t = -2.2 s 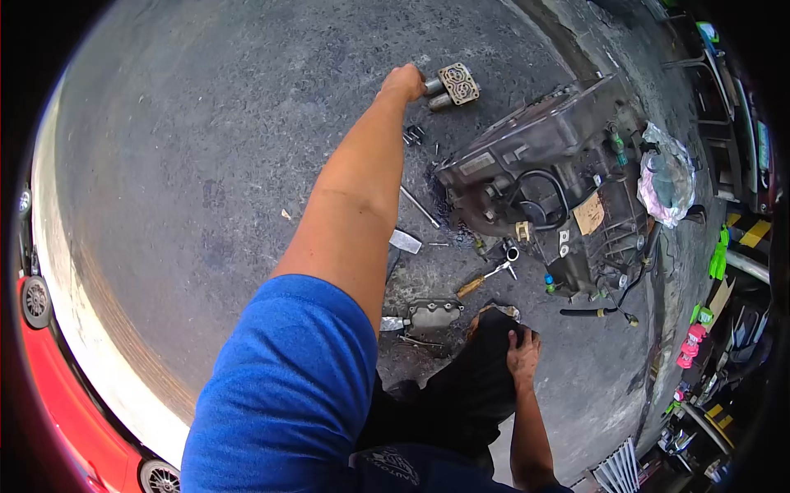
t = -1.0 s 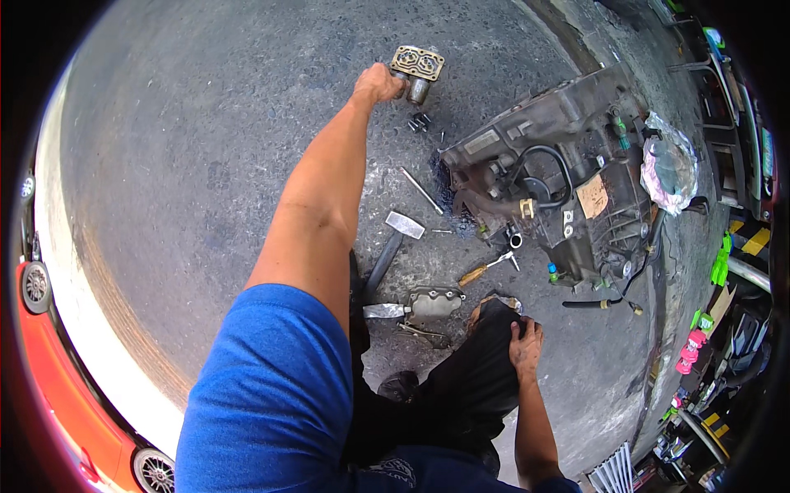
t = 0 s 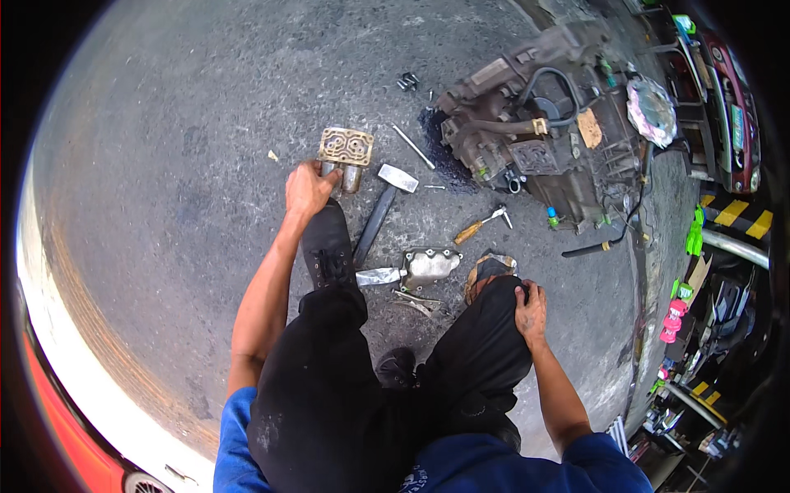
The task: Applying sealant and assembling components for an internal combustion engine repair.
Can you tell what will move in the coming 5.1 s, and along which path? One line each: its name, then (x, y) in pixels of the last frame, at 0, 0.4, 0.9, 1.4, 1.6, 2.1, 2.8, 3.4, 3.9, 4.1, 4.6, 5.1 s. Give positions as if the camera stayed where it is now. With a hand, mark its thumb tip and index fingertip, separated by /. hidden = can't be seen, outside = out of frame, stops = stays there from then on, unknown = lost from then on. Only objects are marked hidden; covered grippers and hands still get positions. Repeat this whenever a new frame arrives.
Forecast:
silver sealant tube: (379, 276) (379, 276) (379, 276) (379, 276) (379, 276) (379, 276) (379, 276) (379, 276) (374, 277) (374, 276) (391, 234) (378, 246)
left hand: (338, 174)/(320, 173) (345, 171)/(328, 173) (346, 176)/(324, 176) (346, 180)/(323, 174) (335, 174)/(323, 170) (329, 168)/(323, 167) (327, 161)/(322, 164) (318, 162)/(315, 163) (284, 215)/(292, 221) (329, 228)/(328, 223) (399, 243)/(397, 242) (365, 237)/(366, 220)
right hand: (520, 289)/(526, 282) (519, 287)/(526, 280) (518, 287)/(524, 279) (519, 287)/(525, 280) (521, 285)/(527, 279) (522, 285)/(527, 278) (521, 285)/(527, 278) (520, 283)/(524, 277) (397, 286)/(390, 266) (396, 283)/(393, 270) (400, 220)/(404, 202) (370, 243)/(371, 214)

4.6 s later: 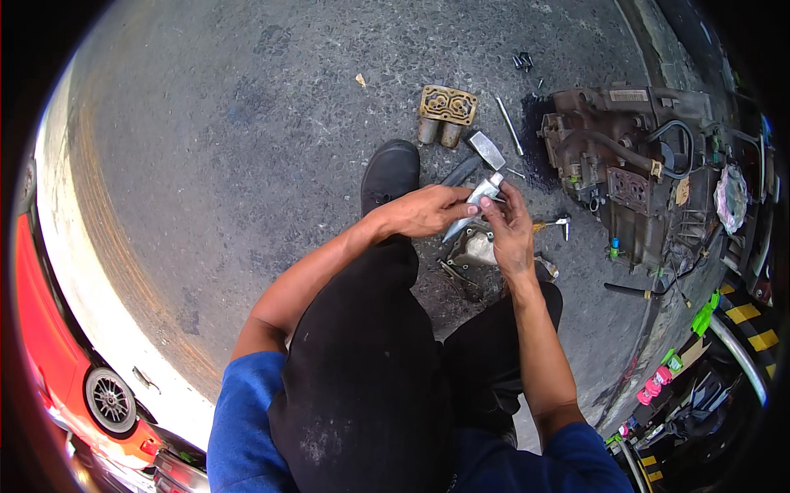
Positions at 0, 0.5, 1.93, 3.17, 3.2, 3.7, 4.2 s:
silver sealant tube: (474, 206) (461, 213) (462, 207) (456, 202) (455, 203) (450, 195) (454, 192)
left hand: (479, 218)/(471, 214) (448, 200)/(451, 181) (430, 177)/(420, 180) (460, 206)/(449, 201) stops
right hand: (485, 194)/(492, 178) (450, 207)/(456, 177) (440, 212)/(455, 175) (463, 198)/(469, 174) (463, 198)/(470, 174) (471, 200)/(480, 172) (472, 203)/(478, 175)

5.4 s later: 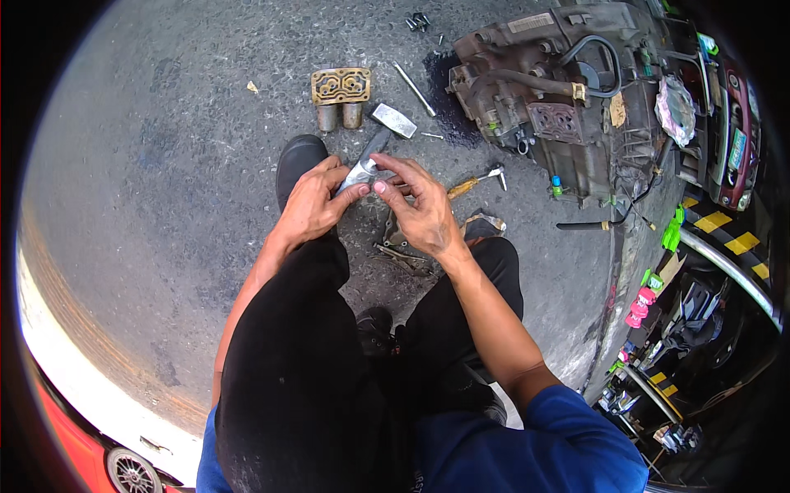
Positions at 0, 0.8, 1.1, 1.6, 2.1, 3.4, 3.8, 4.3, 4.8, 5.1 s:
silver sealant tube: (357, 179) hidden (721, 415) hidden hidden hidden hidden hidden hidden hidden
right hand: (379, 187)/(375, 159) (530, 227)/(535, 192) (537, 196)/(551, 161) (566, 188)/(580, 160) (517, 119)/(562, 130) (517, 102)/(572, 135) (519, 98)/(572, 131) (517, 92)/(570, 127) (528, 88)/(574, 131) (521, 84)/(570, 127)

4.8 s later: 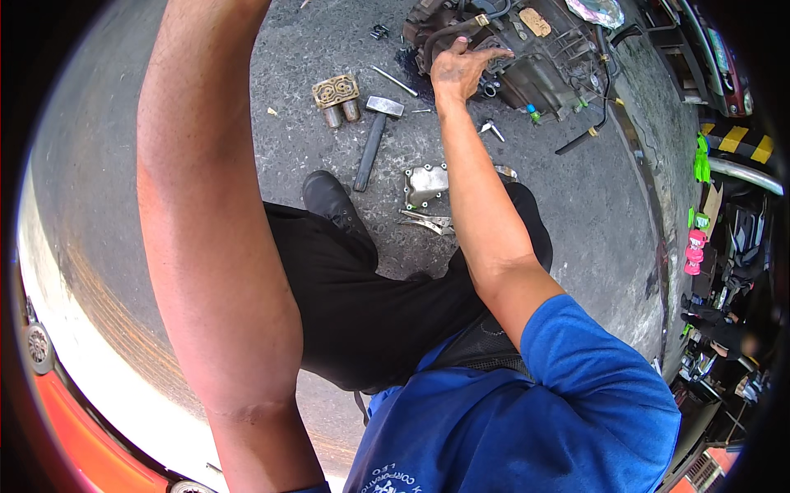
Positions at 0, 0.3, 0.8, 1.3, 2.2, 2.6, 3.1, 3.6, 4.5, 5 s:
right hand: (459, 40)/(515, 58) (451, 39)/(510, 55) (453, 36)/(509, 47) (452, 46)/(507, 45) (454, 52)/(507, 46) (470, 78)/(500, 55) (512, 102)/(526, 71) (517, 85)/(506, 52) (537, 83)/(512, 54) (537, 78)/(514, 52)

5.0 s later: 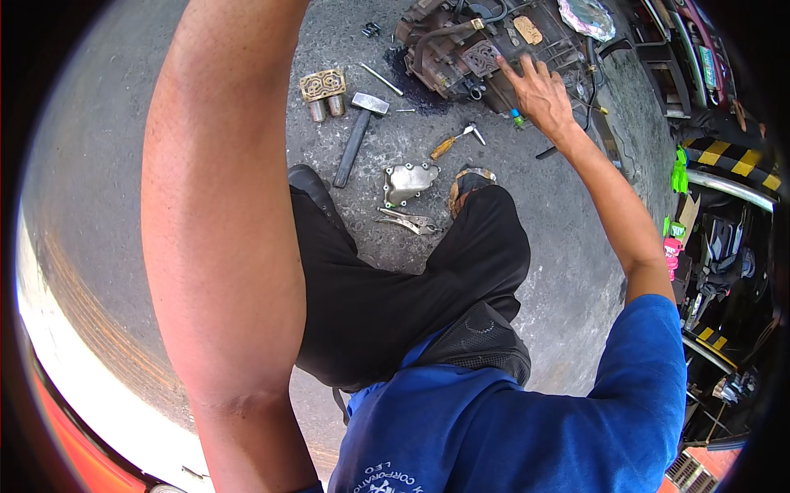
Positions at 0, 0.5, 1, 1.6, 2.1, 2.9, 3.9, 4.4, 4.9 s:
right hand: (525, 84)/(504, 57) (527, 87)/(504, 59) (522, 88)/(501, 59) (524, 92)/(502, 61) (523, 91)/(505, 59) (508, 99)/(504, 66) (497, 102)/(498, 69) (492, 106)/(491, 71) (492, 107)/(490, 72)

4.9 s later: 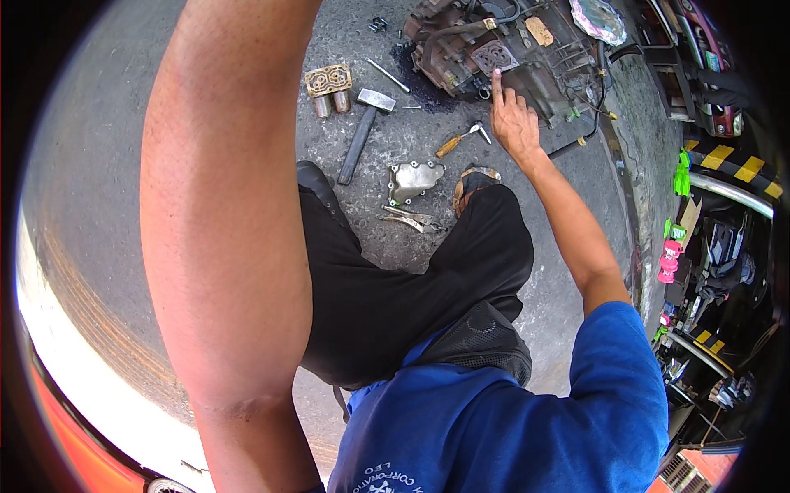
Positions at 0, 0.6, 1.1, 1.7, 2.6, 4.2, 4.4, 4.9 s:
silver sealant tube: hidden hidden hidden hidden hidden (456, 75) (457, 74) (440, 71)
left hand: outside outside outside outside outside (469, 94)/(434, 70) (465, 96)/(427, 74) (437, 85)/(404, 70)
right hand: (500, 107)/(499, 71) (502, 108)/(499, 71) (500, 111)/(490, 75) (496, 108)/(490, 73) (502, 103)/(494, 68) (536, 117)/(507, 71) (535, 121)/(503, 76) (494, 123)/(482, 77)

